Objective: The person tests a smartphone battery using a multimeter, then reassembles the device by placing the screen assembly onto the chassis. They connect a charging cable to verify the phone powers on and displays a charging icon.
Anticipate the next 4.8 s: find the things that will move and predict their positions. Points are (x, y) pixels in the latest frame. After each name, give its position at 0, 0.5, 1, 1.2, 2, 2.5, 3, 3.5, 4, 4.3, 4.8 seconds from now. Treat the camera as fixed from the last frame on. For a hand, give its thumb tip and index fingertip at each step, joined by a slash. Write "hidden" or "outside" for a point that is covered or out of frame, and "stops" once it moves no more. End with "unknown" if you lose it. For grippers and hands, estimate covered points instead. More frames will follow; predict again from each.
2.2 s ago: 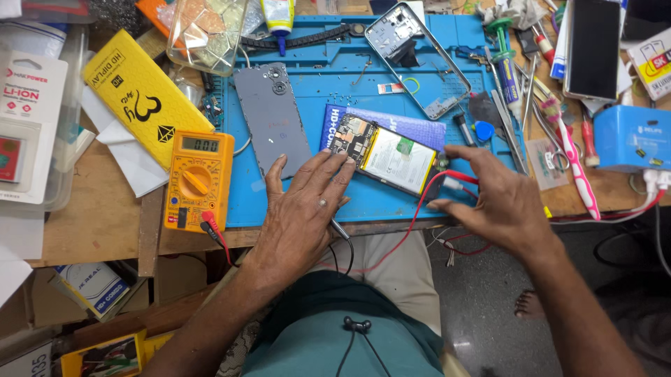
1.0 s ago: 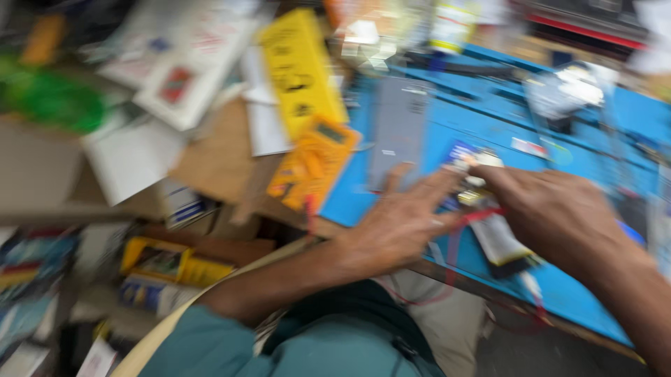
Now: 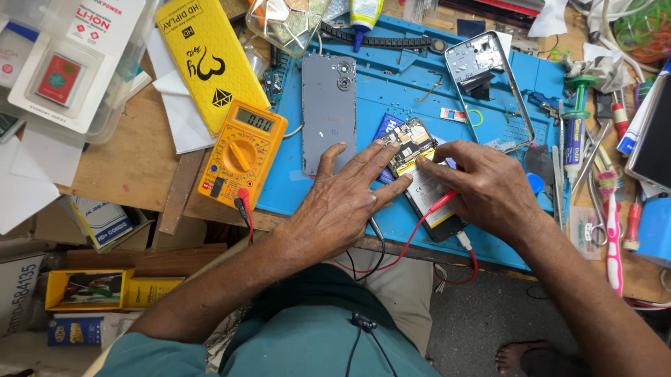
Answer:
red multimeter probe: (443, 200) (539, 184) (455, 187) (454, 185) (453, 190) (482, 188) (462, 182) (458, 182) (479, 184) (481, 192) (461, 182)
black multimeter probe: (375, 227) (364, 166) (377, 168) (382, 171) (386, 174) (385, 173) (386, 176) (382, 175) (395, 174) (393, 176) (385, 176)
left hand: (376, 203)/(410, 175) (404, 166)/(396, 157) (405, 175)/(397, 157) (402, 175)/(398, 162) (403, 177)/(397, 162) (406, 177)/(398, 158) (405, 179)/(397, 164) (402, 177)/(394, 163) (415, 180)/(407, 165) (412, 180)/(409, 157) (404, 177)/(396, 165)
right hand: (443, 186)/(418, 163) (488, 164)/(485, 153) (433, 182)/(429, 164) (437, 181)/(426, 169) (440, 185)/(428, 176) (454, 180)/(443, 156) (436, 170)/(436, 159) (429, 170)/(431, 160) (454, 177)/(451, 171) (449, 177)/(450, 173) (433, 170)/(433, 161)

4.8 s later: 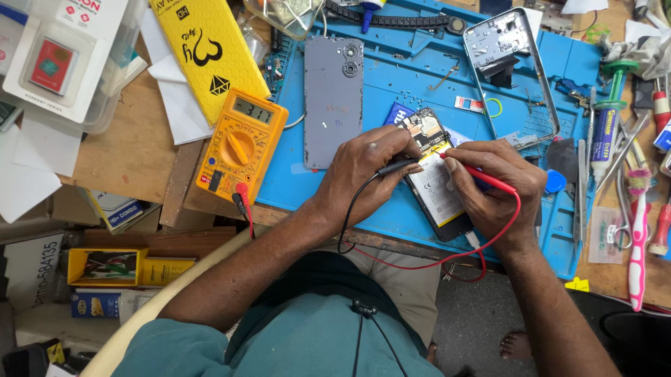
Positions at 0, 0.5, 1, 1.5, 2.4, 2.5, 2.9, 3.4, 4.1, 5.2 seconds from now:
opened smartphone with exposed battery: (437, 174) (437, 174) (437, 174) (437, 174) (423, 175) (421, 175) (418, 176) (420, 176) (421, 177) (448, 175)
red multimeter probe: (480, 175) (495, 178) (499, 172) (501, 173) (451, 182) (453, 178) (455, 172) (445, 181) (443, 178) (530, 151)
black multimeter probe: (396, 167) (399, 166) (410, 165) (411, 163) (351, 206) (348, 206) (346, 206) (346, 205) (346, 207) (362, 178)
left hand: (418, 168)/(409, 155) (421, 170)/(415, 151) (431, 172)/(423, 155) (432, 171)/(423, 153) (379, 200)/(375, 184) (375, 200)/(371, 184) (369, 202)/(368, 185) (368, 202)/(366, 185) (371, 205)/(369, 185) (391, 185)/(393, 162)
right hand: (449, 160)/(451, 150) (461, 162)/(462, 158) (468, 160)/(468, 155) (470, 163)/(469, 155) (441, 178)/(435, 164) (440, 174)/(434, 162) (445, 164)/(438, 156) (441, 180)/(429, 165) (435, 178)/(428, 162) (525, 139)/(499, 124)

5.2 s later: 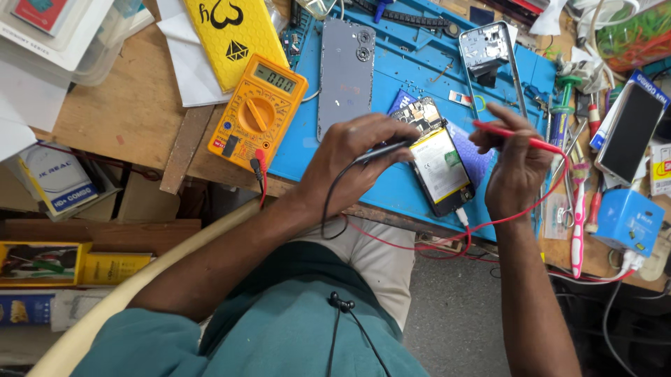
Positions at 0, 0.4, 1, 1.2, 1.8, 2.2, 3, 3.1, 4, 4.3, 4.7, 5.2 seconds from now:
red multimeter probe: (516, 136) (493, 138) (486, 138) (486, 137) (489, 135) (482, 133) (484, 136) (488, 137) (465, 145) (461, 142) (453, 152) (456, 146)
black multimeter probe: (382, 152) (427, 128) (425, 133) (424, 131) (427, 129) (432, 128) (433, 130) (436, 131) (401, 153) stops
left hand: (408, 159)/(413, 137) (440, 133)/(434, 119) (432, 136)/(433, 125) (434, 134)/(433, 124) (426, 139)/(439, 110) (438, 135)/(442, 117) (438, 137)/(441, 120) (437, 136)/(446, 118) (411, 152)/(419, 126) (406, 152)/(417, 125) stops
right hand: (513, 126)/(491, 114) (462, 131)/(462, 126) (454, 128)/(455, 123) (454, 127)/(456, 122) (458, 127)/(458, 129) (460, 131)/(456, 129) (460, 132)/(456, 131) (462, 131)/(458, 132) (452, 134)/(450, 122) (449, 135)/(444, 121) (444, 149)/(440, 130) (449, 146)/(444, 128)

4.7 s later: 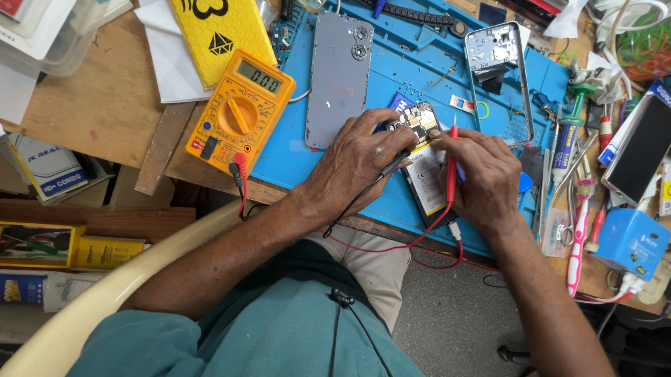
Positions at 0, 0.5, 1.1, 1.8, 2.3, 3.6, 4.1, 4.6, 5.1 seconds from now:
opened smartphone with exposed battery: (428, 165) (429, 168) (437, 166) (447, 175) (456, 242) (461, 252) (463, 242) (482, 210) (486, 211)
red multimeter probe: (452, 162) (456, 156) (519, 192) hidden hidden hidden hidden hidden hidden
black multimeter probe: (394, 163) (394, 162) (351, 196) hidden hidden hidden hidden hidden hidden
red charging cable with white plug: (455, 230) (455, 230) (455, 230) (448, 278) (444, 310) (417, 304) (418, 303) (432, 276) (421, 280)
left hand: (400, 161)/(414, 135) (398, 162)/(411, 138) (369, 191)/(372, 181) (414, 231)/(403, 167) (447, 239)/(457, 213) (472, 238)/(483, 226) (471, 225)/(471, 218) (468, 283)/(470, 216) (465, 279)/(471, 202)
right hand: (443, 158)/(438, 138) (448, 156)/(444, 137) (489, 180)/(508, 159) (430, 221)/(494, 169) (492, 253)/(539, 207) (481, 236)/(490, 223) (491, 246)/(503, 221) (471, 273)/(467, 247) (463, 274)/(463, 251)

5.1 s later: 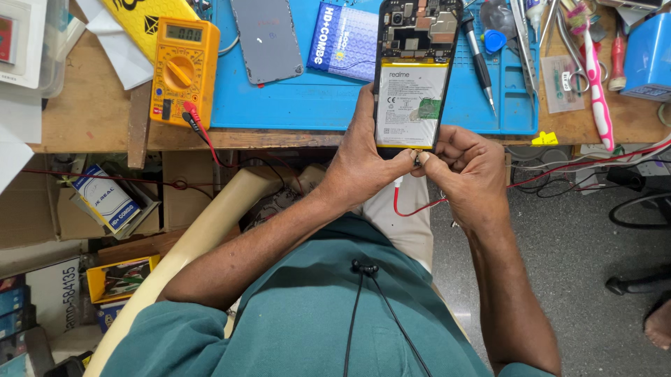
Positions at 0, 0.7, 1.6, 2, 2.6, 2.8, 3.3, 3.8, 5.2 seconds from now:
opened smartphone with exposed battery: (412, 84) (411, 87) (468, 104) (509, 100) (514, 109) (555, 116) (393, 97) (361, 38) (401, 47)
red charging cable with white plug: (398, 183) (416, 221) (449, 193) (464, 186) (470, 196) (499, 206) (459, 161) (443, 75) (466, 56)
left hand: (417, 153)/(392, 79) (396, 90)/(407, 46) (448, 143)/(458, 119) (454, 156)/(462, 127) (453, 164)/(463, 138) (441, 173)/(455, 119) (384, 115)/(384, 94) (356, 58)/(348, 29) (358, 77)/(357, 27)
right hand: (420, 154)/(415, 134) (399, 173)/(430, 113) (466, 161)/(468, 139) (493, 157)/(500, 136) (492, 172)/(510, 142) (529, 177)/(554, 147) (425, 178)/(458, 120) (553, 129)/(553, 115) (467, 89)/(465, 74)

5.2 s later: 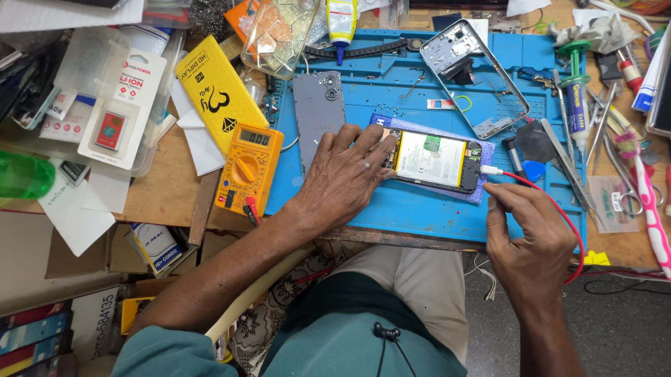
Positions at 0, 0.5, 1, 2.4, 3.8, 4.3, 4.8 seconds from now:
opened smartphone with exposed battery: (430, 159) (426, 156) (419, 157) (417, 159) (399, 188) (425, 174) (417, 191)
red charging cable with white plug: (493, 171) (489, 168) (481, 169) hidden hidden (497, 196) (482, 212)
blue HD+ Combo box: (432, 157) (432, 157) (432, 157) (432, 157) (382, 169) (367, 201) (367, 201)
left hand: (388, 176)/(390, 135) (381, 186)/(394, 145) (371, 185)/(385, 149) (370, 209)/(369, 161) (337, 170)/(335, 120) (297, 182)/(301, 144) (285, 175)/(290, 148)
right hand: (493, 200)/(491, 188) (492, 189)/(488, 172) (496, 179)/(483, 159) (464, 130)/(512, 68) (426, 223)/(427, 160) (450, 212)/(460, 149) (450, 218)/(466, 159)

